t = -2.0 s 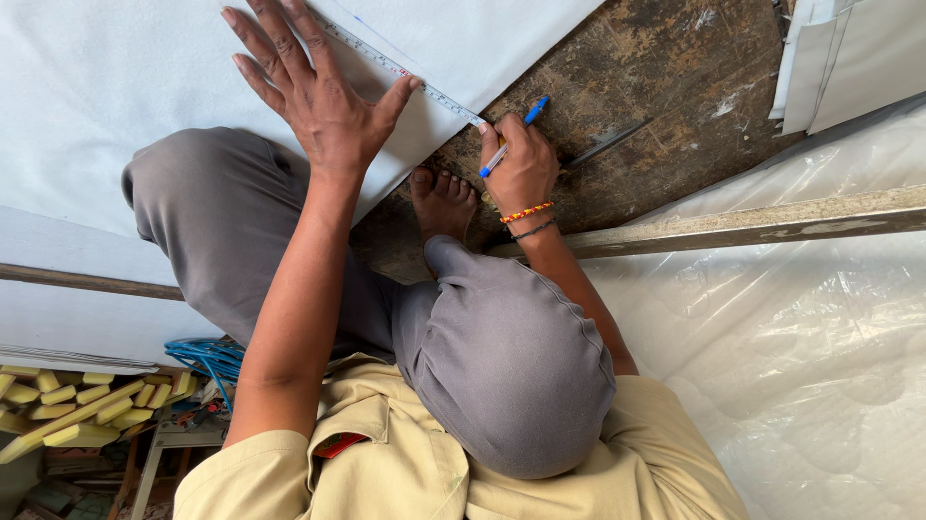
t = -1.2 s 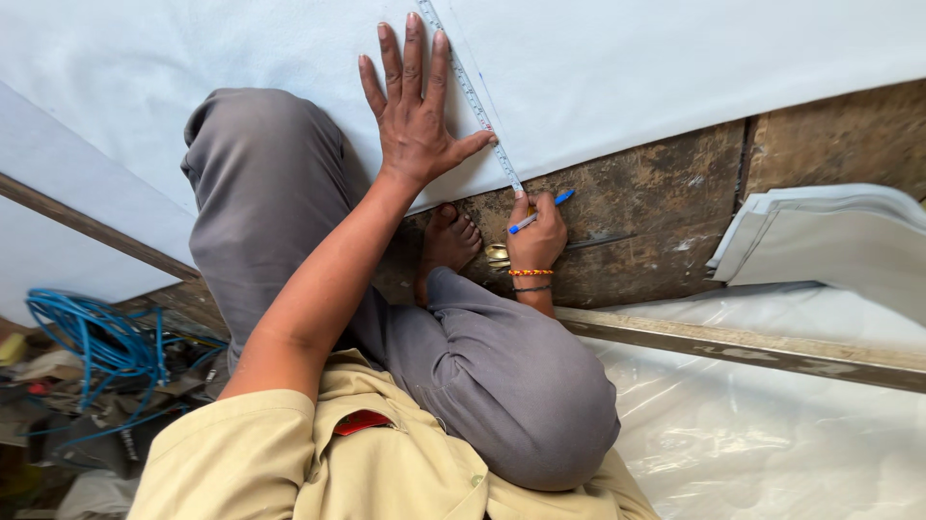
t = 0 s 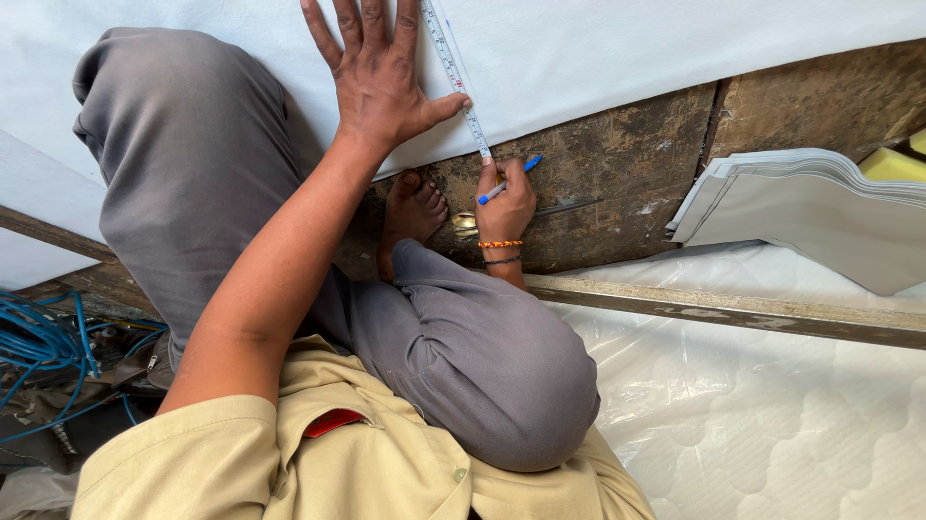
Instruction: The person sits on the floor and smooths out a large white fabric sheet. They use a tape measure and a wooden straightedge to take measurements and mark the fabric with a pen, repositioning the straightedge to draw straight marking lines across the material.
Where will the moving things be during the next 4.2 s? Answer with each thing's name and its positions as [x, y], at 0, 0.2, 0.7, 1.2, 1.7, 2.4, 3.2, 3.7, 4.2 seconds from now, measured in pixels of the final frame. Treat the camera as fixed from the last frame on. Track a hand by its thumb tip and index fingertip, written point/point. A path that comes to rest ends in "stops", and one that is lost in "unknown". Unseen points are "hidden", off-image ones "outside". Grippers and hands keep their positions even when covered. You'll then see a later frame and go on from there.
yellow tape measure: [485, 153] [492, 173] [467, 132] [447, 40] [461, 80] [478, 129] [494, 127] stops
blue ballpoint pen: [509, 181] [510, 182] [505, 133] [481, 77] [480, 70] [505, 62] outside outside outside
left hand: [461, 102]/outside [457, 100]/outside [471, 99]/outside [489, 94]/outside unknown
right hand: [487, 157]/[495, 174] [483, 160]/[497, 167] [473, 118]/[492, 101] [468, 62]/[469, 41] [465, 56]/[467, 39] [491, 43]/[494, 24] outside outside outside

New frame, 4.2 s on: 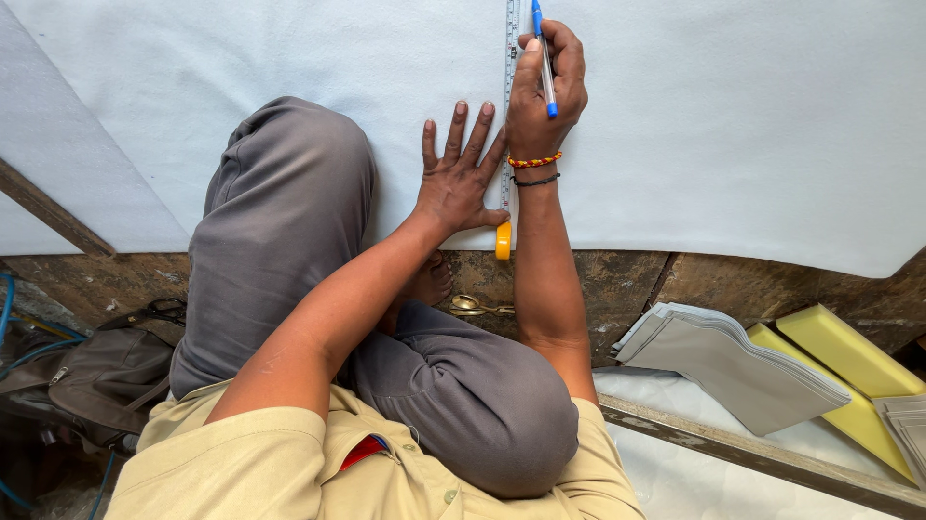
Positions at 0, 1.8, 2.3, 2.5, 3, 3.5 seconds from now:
yellow tape measure: [503, 240] [516, 191] [530, 140] [538, 115] [554, 58] [550, 58]
blue ballpoint pen: [544, 58] [532, 94] outside outside outside outside
right hand: [535, 47]/[539, 26] [529, 88]/[517, 61] [551, 2]/outside outside outside outside

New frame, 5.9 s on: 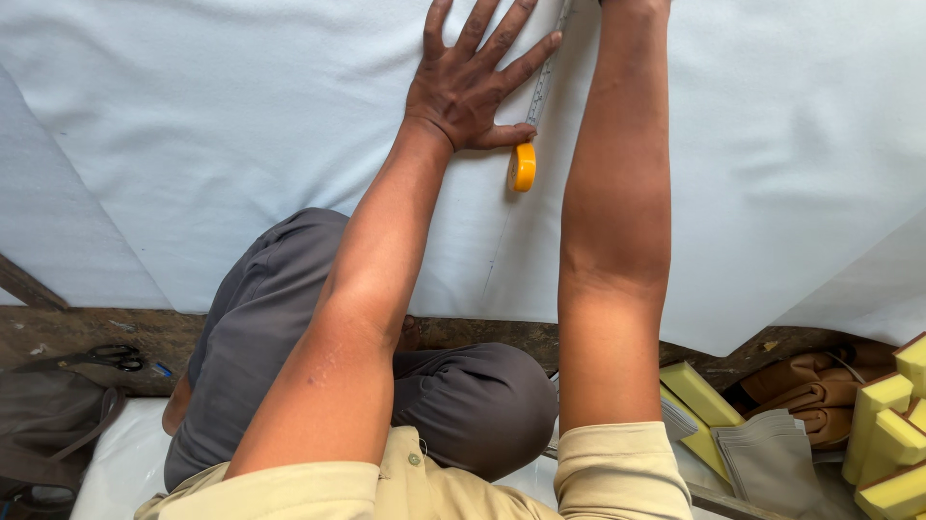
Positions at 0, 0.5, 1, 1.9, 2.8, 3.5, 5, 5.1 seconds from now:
yellow tape measure: [522, 166] [562, 180] [624, 256] stops
blue ballpoint pen: hidden [616, 163] [628, 267] [517, 247] [467, 286] [575, 266] [596, 253] [595, 255]
dark wooden straightedge: [23, 285] [23, 285] [23, 285] outside [280, 202] [341, 256] [369, 238] [370, 237]

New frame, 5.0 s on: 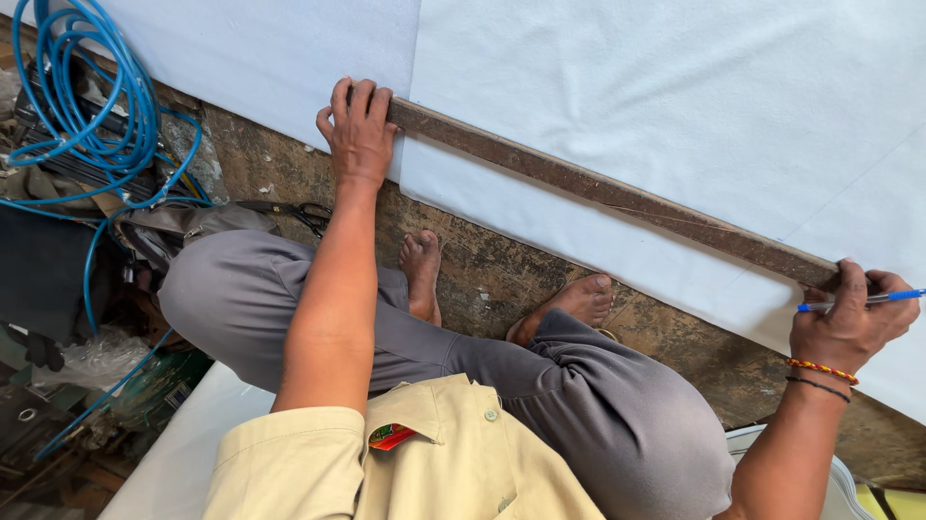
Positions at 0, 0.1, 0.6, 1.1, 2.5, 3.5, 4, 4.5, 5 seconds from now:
blue ballpoint pen: [862, 300] [862, 302] [865, 305] [851, 284] [813, 260] [856, 261] [902, 283] [616, 188] [813, 260]
dark wooden straightedge: [596, 188] [597, 188] [597, 190] [596, 186] [531, 173] [547, 175] stops
left hand: [392, 126]/[388, 94] [393, 125]/[389, 94] [388, 127]/[399, 101] [503, 193]/[493, 154] [524, 219]/[507, 162] [482, 161]/[490, 151] [555, 209]/[564, 174] [586, 232]/[607, 194] [588, 237]/[609, 198]
right hand: [834, 310]/[842, 278] [835, 313]/[841, 279] [839, 321]/[845, 282] [809, 266]/[838, 235] [811, 260]/[801, 248] [803, 286]/[830, 264] [834, 286]/[863, 254] [611, 186]/[610, 179] [812, 249]/[802, 250]

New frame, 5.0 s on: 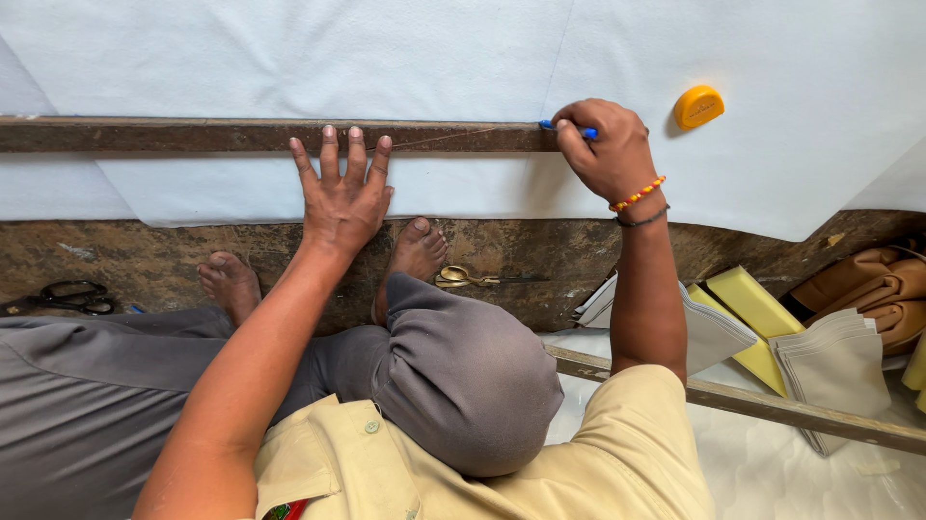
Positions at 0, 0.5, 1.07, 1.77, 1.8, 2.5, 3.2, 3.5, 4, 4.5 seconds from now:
blue ballpoint pen: [569, 129] [607, 131] [666, 4] outside outside outside outside outside [753, 8] outside
dark wooden straightedge: [311, 137] [324, 153] outside outside outside outside outside outside [303, 11] [325, 5]
left hand: [390, 184]/[386, 136] [317, 156]/[319, 139] outside [282, 28]/outside [283, 30]/outside [217, 1]/outside outside outside outside outside
right hand: [563, 119]/[559, 122] [571, 157]/[582, 132] [625, 73]/[629, 42] [667, 29]/outside [668, 27]/outside outside [650, 4]/outside [668, 30]/outside [671, 46]/[707, 9] [675, 37]/outside

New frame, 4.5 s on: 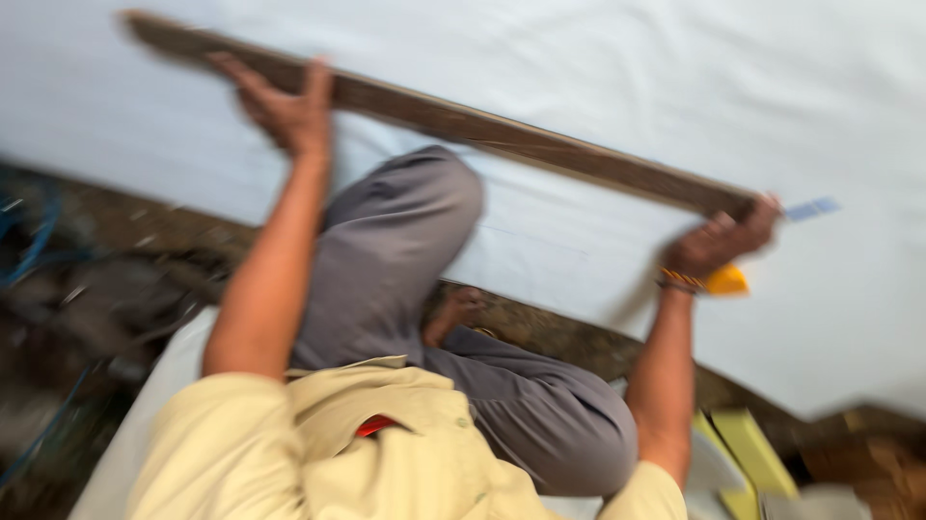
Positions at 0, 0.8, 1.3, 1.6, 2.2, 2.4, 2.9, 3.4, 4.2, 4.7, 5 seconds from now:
blue ballpoint pen: [803, 212] [810, 201] [812, 175] [779, 165] [295, 48] [273, 45] [601, 153] [677, 165] [890, 119] outside outside
dark wooden straightedge: [456, 124] [477, 116] [435, 104] [442, 100] [462, 105] [460, 107] [420, 104] [438, 105] [494, 52] [511, 12] [502, 28]
left hand: [319, 66]/[210, 55] [352, 68]/[245, 51] [385, 113]/[282, 66] [414, 99]/[294, 57] [411, 91]/[310, 59] [410, 91]/[308, 53] [411, 108]/[294, 73] [402, 115]/[296, 77] [276, 36]/outside [287, 3]/outside [299, 16]/outside
right hand: [727, 217]/[764, 197] [736, 208]/[774, 189] [728, 215]/[783, 180] [730, 177]/[753, 135] [295, 57]/[281, 37] [273, 55]/[264, 37] [595, 157]/[592, 144] [673, 163]/[674, 161] [813, 162]/[841, 120] [846, 137]/[888, 85] [843, 151]/[882, 104]

